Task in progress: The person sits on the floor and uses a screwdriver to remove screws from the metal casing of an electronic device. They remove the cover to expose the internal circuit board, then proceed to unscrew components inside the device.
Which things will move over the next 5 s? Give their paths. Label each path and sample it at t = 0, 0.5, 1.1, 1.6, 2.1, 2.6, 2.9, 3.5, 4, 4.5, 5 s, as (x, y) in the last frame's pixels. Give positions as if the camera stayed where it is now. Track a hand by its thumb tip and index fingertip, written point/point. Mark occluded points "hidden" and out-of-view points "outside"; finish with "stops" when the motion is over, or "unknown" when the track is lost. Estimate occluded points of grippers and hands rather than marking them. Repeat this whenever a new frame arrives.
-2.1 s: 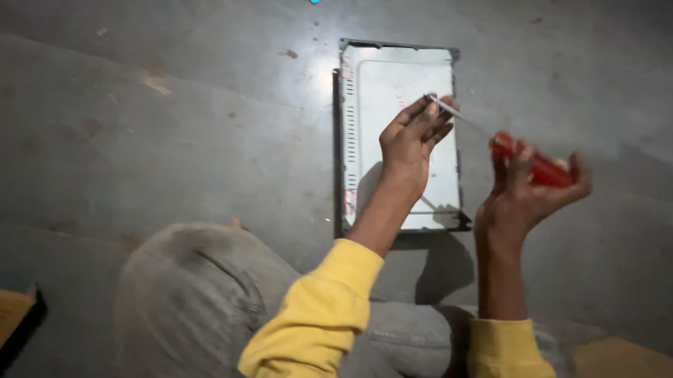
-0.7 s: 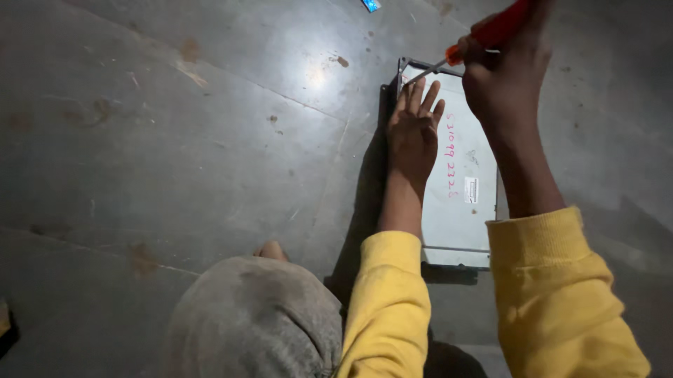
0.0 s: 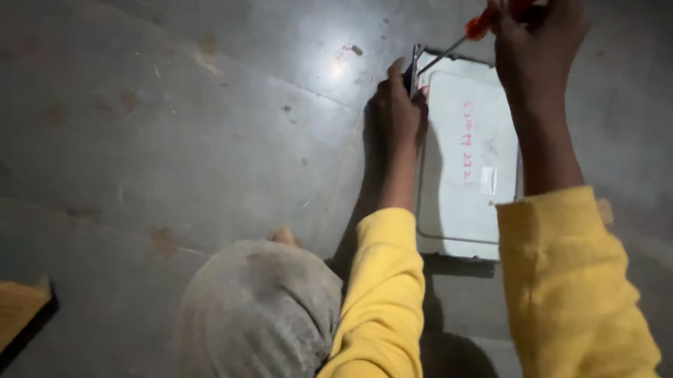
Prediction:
red-handled screwdriver: (484, 23) (475, 23) (479, 29) (481, 31) (470, 27) (483, 31) (477, 35) (477, 32) (472, 32) (498, 25) (502, 42)
metal device with red handwritten numbers: (467, 158) (467, 166) (468, 167) (462, 169) (460, 169) (463, 168) (462, 167) (460, 165) (458, 164) (464, 167) (458, 170)
left hand: (420, 97)/(398, 69) (423, 99)/(421, 78) (419, 98)/(420, 79) (422, 102)/(415, 70) (421, 99)/(413, 67) (428, 97)/(417, 69) (426, 97)/(404, 79) (426, 99)/(407, 84) (426, 98)/(407, 86) (427, 100)/(407, 91) (423, 124)/(408, 96)
right hand: (494, 4)/outside outside (501, 10)/(498, 1) (489, 12)/outside outside (495, 1)/(498, 2) (494, 12)/(500, 16) (483, 8)/(501, 11) (482, 2)/(499, 6) (496, 18)/outside (492, 34)/outside

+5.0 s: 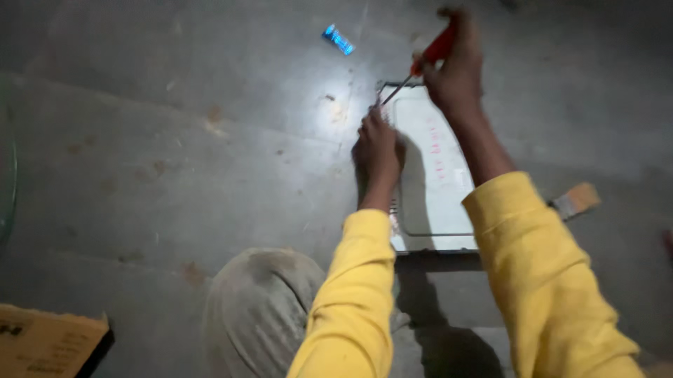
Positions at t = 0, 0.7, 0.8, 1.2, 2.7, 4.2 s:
red-handled screwdriver: (426, 59) (579, 252) (583, 250) (572, 218) (498, 256) outside
metal device with red handwritten numbers: (433, 168) (440, 171) (439, 168) (439, 123) (339, 26) hidden
left hand: (394, 135)/(376, 114) (437, 246)/(438, 200) (437, 243)/(439, 198) (434, 193)/(446, 154) (305, 47)/(310, 24) (189, 365)/(181, 370)
right hand: (419, 54)/(449, 9) (560, 232)/(609, 223) (561, 232)/(611, 225) (548, 209)/(596, 196) (490, 241)/(517, 238) outside

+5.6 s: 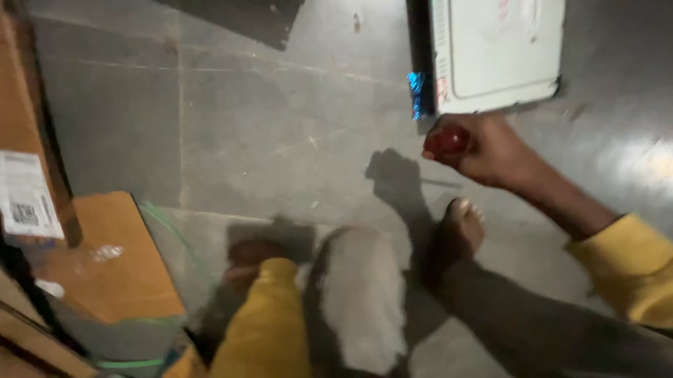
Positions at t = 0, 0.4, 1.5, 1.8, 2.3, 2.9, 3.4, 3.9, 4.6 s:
red-handled screwdriver: (447, 142) (501, 122) (639, 85) (637, 88) (567, 107) (538, 99) (532, 88) (534, 90) (578, 90)
small screw: hidden hidden (517, 92) (521, 97) (490, 97) (456, 96) (445, 97) hidden hidden
left hand: (316, 187)/(316, 193) (339, 146)/(350, 147) (506, 92)/(511, 90) (511, 96)/(514, 95) (469, 112)/(474, 109) (460, 116)/(461, 91) (461, 122)/(453, 90) (451, 118)/(437, 102) (470, 109)/(472, 103)
right hand: (436, 161)/(438, 145) (463, 132)/(468, 124) outside outside (629, 83)/(615, 87) (562, 86)/(587, 78) (545, 67)/(565, 61) (552, 66)/(569, 45) (638, 65)/(639, 54)

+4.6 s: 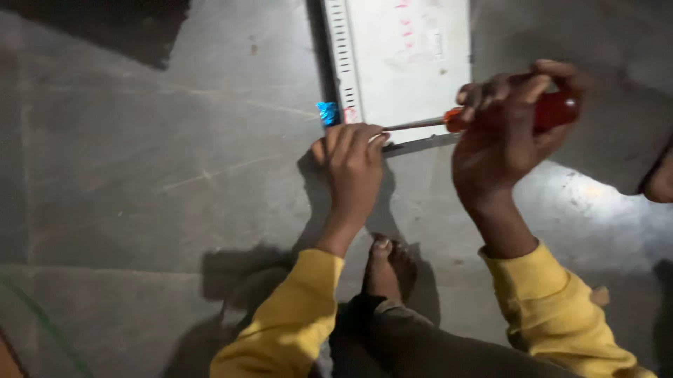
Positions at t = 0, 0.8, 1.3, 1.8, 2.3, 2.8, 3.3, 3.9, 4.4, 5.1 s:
red-handled screwdriver: (478, 118) (461, 115) (431, 101) (423, 117) (422, 108) (406, 115) (432, 108) (474, 103) (475, 107) (478, 147)
small screw: hidden hidden hidden hidden hidden hidden hidden (368, 114) (371, 111) (381, 145)
left hand: (380, 137)/(380, 130) (374, 144)/(373, 132) (358, 139)/(357, 127) (356, 136)/(355, 122) (347, 139)/(351, 118) (348, 144)/(352, 121) (356, 138)/(355, 122) (354, 113)/(358, 109) (353, 115)/(356, 108) (367, 139)/(382, 132)
right hand: (535, 90)/(537, 78) (500, 81)/(507, 75) (430, 100)/(486, 59) (409, 123)/(469, 95) (419, 107)/(477, 83) (398, 118)/(442, 104) (430, 114)/(492, 96) (482, 103)/(564, 85) (494, 120)/(573, 96) (490, 157)/(551, 134)

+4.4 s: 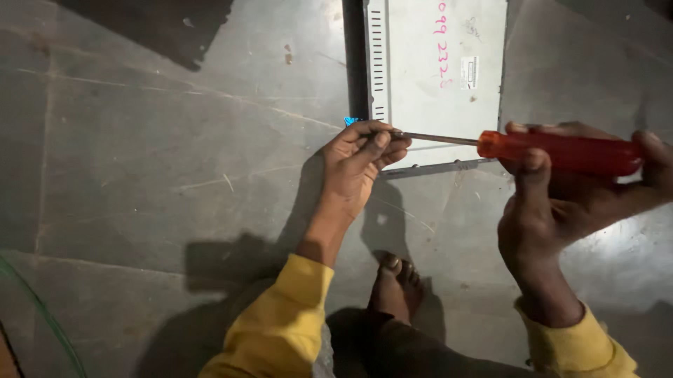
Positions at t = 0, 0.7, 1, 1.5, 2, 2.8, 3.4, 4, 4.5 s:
red-handled screwdriver: (515, 147) (511, 185) (513, 180) (516, 180) (464, 165) (432, 155) (436, 142) (439, 136) (436, 155)
small screw: (400, 134) (407, 169) (406, 167) (407, 168) (377, 146) (377, 142) (377, 145) hidden hidden
left hand: (381, 137)/(385, 130) (393, 162)/(408, 156) (390, 157)/(406, 156) (391, 159)/(408, 163) (389, 168)/(392, 135) (391, 165)/(394, 134) (392, 164)/(394, 137) (381, 143)/(380, 134) (388, 151)/(379, 143)
right hand: (532, 161)/(623, 150) (521, 195)/(593, 182) (526, 195)/(598, 182) (532, 190)/(589, 173) (470, 165)/(526, 168) (426, 156)/(477, 149) (433, 151)/(485, 128) (431, 150)/(486, 93) (425, 158)/(473, 127)

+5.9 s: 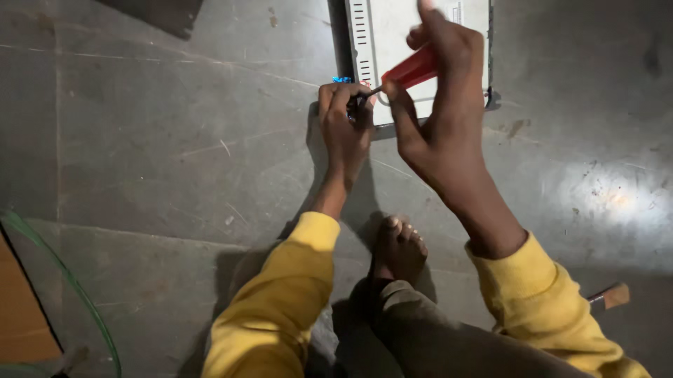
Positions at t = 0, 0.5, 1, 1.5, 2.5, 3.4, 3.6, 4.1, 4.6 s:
red-handled screwdriver: (402, 77) (408, 75) (409, 78) (397, 76) (404, 79) outside outside (194, 89) (174, 123)
grey metal device with black handwriting: hidden hidden hidden outside outside outside outside (10, 57) (63, 156)
left hand: (373, 98)/(365, 87) (376, 103)/(358, 79) (371, 97)/(360, 80) (366, 99)/(357, 83) (363, 95)/(358, 82) outside outside/(115, 3) (136, 240)/(177, 254) (150, 262)/(176, 264)
right hand: (391, 83)/(429, 25) (403, 87)/(436, 25) (396, 79)/(435, 25) (384, 85)/(427, 13) (392, 90)/(441, 30) outside outside (112, 81)/(153, 69) (144, 136)/(163, 117)

